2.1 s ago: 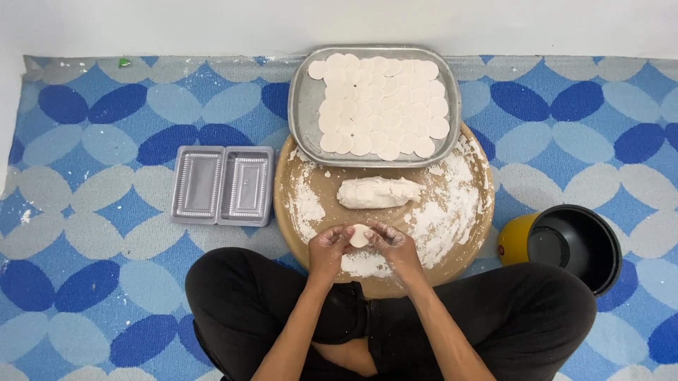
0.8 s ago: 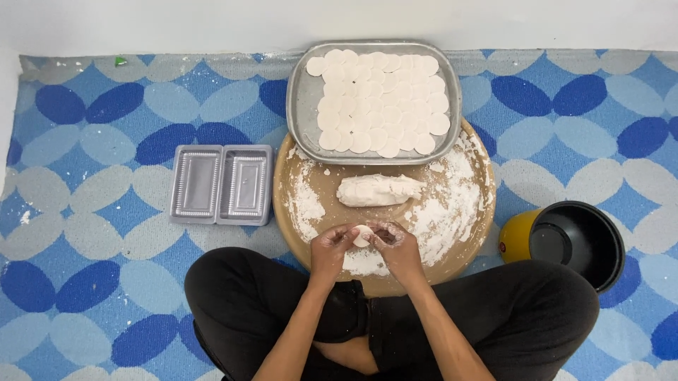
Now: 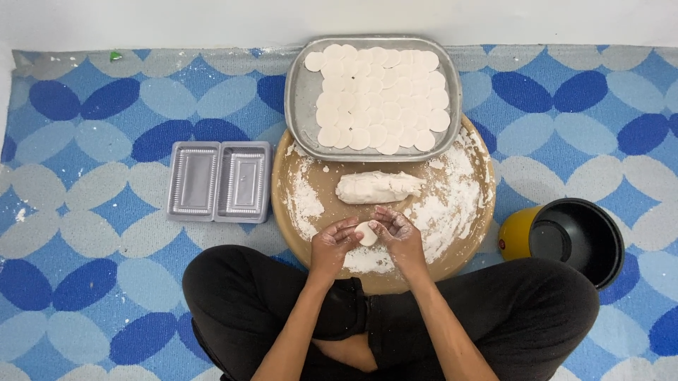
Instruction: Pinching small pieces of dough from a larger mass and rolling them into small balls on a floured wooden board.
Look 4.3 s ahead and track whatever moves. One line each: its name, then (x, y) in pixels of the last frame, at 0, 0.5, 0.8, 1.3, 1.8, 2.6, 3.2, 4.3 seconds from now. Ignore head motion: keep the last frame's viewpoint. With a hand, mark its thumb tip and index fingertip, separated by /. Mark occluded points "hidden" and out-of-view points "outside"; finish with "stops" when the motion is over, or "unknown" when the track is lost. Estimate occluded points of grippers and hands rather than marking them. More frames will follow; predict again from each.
right hand: (371, 227)/(376, 214) (371, 234)/(373, 223) (373, 229)/(375, 218) (368, 234)/(370, 228) (370, 235)/(377, 217) (368, 235)/(371, 230) (365, 234)/(366, 229) (369, 233)/(371, 224)

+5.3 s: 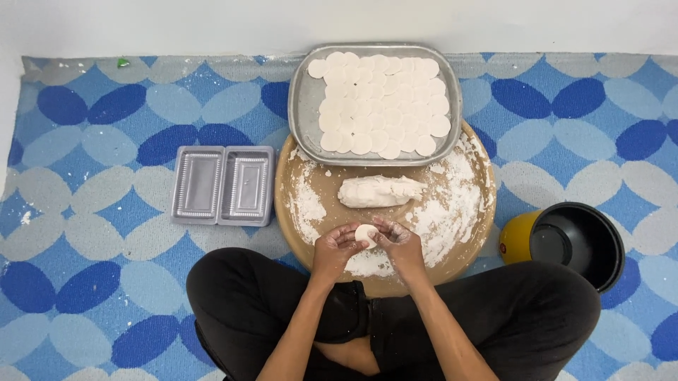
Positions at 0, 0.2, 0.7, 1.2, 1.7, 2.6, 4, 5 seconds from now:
left hand: (366, 245)/(356, 225) (363, 241)/(354, 224) (356, 232)/(354, 226) (357, 230)/(357, 226) (355, 230)/(355, 226) (362, 233)/(359, 227) stops
right hand: (370, 236)/(377, 222) (373, 233)/(377, 219) (374, 233)/(378, 218) (370, 240)/(372, 233) (369, 240)/(370, 234) (373, 233)/(373, 230) (375, 228)/(377, 218) (371, 233)/(374, 227)

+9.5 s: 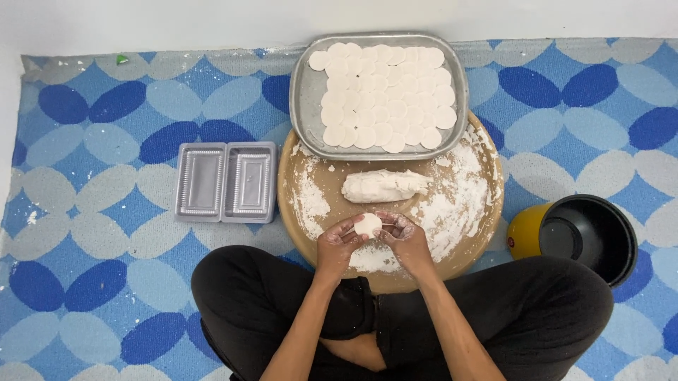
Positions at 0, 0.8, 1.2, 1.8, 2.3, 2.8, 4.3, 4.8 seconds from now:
left hand: (369, 239)/(359, 217) (363, 229)/(349, 211) (359, 224)/(360, 223) (361, 229)/(365, 235) (365, 231)/(367, 231) (369, 234)/(364, 230) (365, 231)/(361, 224) (364, 229)/(360, 230)

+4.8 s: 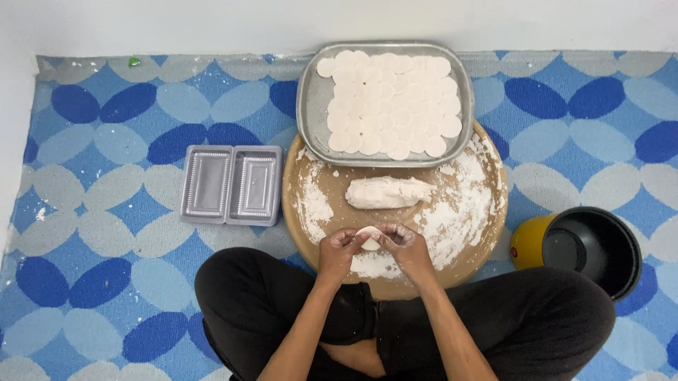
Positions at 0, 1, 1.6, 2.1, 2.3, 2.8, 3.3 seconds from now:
left hand: (366, 236)/(362, 237) (363, 232)/(363, 234) (362, 234)/(361, 236) (364, 235)/(361, 230) (366, 235)/(360, 229) (373, 237)/(359, 219) (365, 232)/(358, 220)

